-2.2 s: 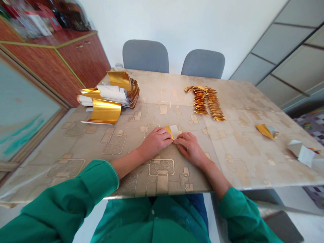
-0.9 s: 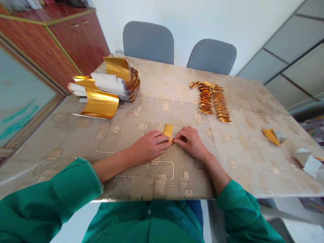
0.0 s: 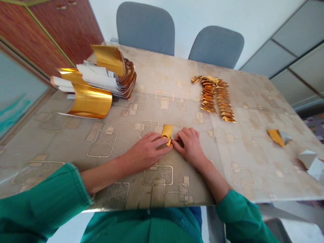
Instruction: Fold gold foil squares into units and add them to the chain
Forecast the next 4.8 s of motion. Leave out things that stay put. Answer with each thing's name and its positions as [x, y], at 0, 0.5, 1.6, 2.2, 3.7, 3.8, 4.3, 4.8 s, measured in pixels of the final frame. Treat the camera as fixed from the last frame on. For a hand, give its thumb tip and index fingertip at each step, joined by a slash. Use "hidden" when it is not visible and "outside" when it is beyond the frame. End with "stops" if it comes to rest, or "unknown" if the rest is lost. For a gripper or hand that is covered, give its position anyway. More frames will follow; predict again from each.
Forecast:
small gold foil square with white backing: [168, 134] [172, 135] [171, 134] [171, 135] [167, 142] stops
left hand: [163, 153]/[172, 148] [162, 152]/[173, 149] [164, 156]/[170, 148] [163, 148]/[168, 143] [162, 142]/[164, 141] [162, 144]/[165, 143] [167, 151]/[164, 151] [168, 149]/[164, 149]
right hand: [173, 140]/[176, 142] [182, 136]/[183, 133] [177, 139]/[175, 135] [178, 139]/[173, 131] [172, 151]/[170, 149] [172, 150]/[170, 149] [171, 153]/[172, 151] [170, 149]/[174, 151]

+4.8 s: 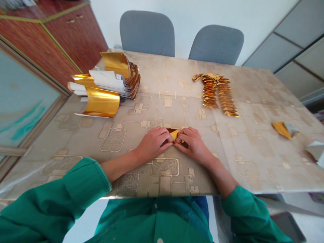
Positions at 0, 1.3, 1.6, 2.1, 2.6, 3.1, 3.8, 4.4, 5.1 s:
left hand: [172, 143]/[169, 143] [171, 142]/[171, 141] [171, 141]/[170, 142] [164, 147]/[169, 144] [163, 148]/[167, 145] [172, 144]/[171, 143] [167, 146]/[171, 145] [167, 142]/[170, 137] [169, 141]/[169, 139]
right hand: [175, 143]/[179, 145] [173, 143]/[176, 144] [175, 143]/[177, 144] [175, 143]/[177, 144] [171, 142]/[176, 143] [177, 139]/[176, 143] [177, 144]/[176, 146] [172, 147]/[172, 148] [173, 148]/[173, 150]

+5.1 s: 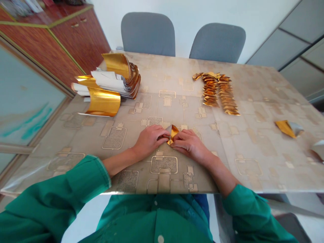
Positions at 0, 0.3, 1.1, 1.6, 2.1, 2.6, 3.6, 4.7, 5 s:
left hand: [168, 139]/[168, 138] [168, 139]/[168, 137] [168, 137]/[166, 139] [161, 144]/[167, 142] [159, 154]/[165, 144] [159, 151]/[166, 143] [169, 143]/[169, 143] [167, 139]/[167, 139] [166, 144]/[169, 144]
right hand: [172, 147]/[172, 148] [172, 146]/[170, 145] [171, 148]/[167, 148] [171, 148]/[167, 147] [171, 147]/[167, 148] [171, 147]/[167, 147] [177, 145]/[173, 144] [178, 143]/[171, 138] [174, 144]/[171, 145]

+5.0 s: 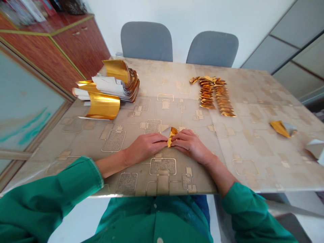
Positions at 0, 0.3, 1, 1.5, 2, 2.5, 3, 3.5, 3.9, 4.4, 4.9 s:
right hand: [173, 146]/[170, 147] [172, 144]/[171, 144] [172, 141]/[174, 141] [171, 139]/[174, 142] [177, 138]/[179, 137] [177, 138]/[178, 137] [175, 137]/[178, 134] [175, 140]/[177, 136] [179, 139]/[180, 135] [180, 140]/[175, 137] [175, 141]/[173, 141]

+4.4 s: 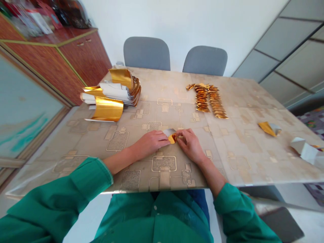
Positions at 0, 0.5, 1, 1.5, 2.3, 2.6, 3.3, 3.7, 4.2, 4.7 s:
left hand: [166, 144]/[170, 143] [166, 142]/[169, 140] [167, 142]/[169, 139] [165, 137]/[166, 137] [165, 138]/[165, 136] [162, 136]/[161, 133] [163, 136]/[166, 131] [163, 137]/[164, 136] [166, 137]/[165, 137] [165, 134]/[164, 135]

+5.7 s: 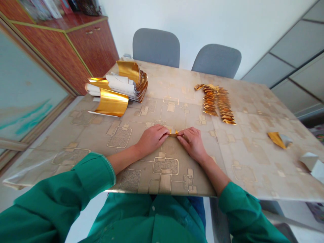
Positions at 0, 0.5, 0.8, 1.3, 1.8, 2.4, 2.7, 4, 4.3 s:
left hand: [167, 134]/[168, 135] [166, 133]/[168, 129] [167, 132]/[168, 131] [171, 135]/[174, 135] [169, 138]/[175, 137] [167, 136]/[170, 135] [167, 131]/[170, 132] [168, 136]/[170, 134] [170, 137]/[168, 137]
right hand: [178, 136]/[178, 138] [178, 133]/[177, 130] [179, 133]/[178, 132] [180, 132]/[180, 133] [177, 135]/[177, 136] [178, 137]/[178, 138] [178, 135]/[178, 136] [178, 137]/[175, 136] [179, 136]/[177, 138]

